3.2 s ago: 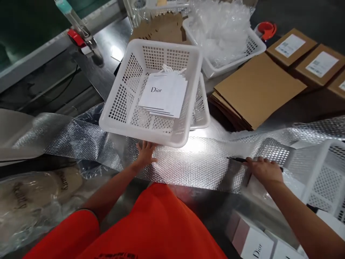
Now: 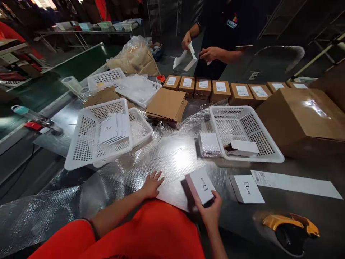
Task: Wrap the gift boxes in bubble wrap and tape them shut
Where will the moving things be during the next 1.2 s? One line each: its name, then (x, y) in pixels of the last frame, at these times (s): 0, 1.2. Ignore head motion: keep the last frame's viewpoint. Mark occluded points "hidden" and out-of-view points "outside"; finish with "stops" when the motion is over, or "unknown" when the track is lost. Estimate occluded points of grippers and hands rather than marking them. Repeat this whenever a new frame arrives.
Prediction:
long bubble wrap sheet: (154, 167) (146, 167)

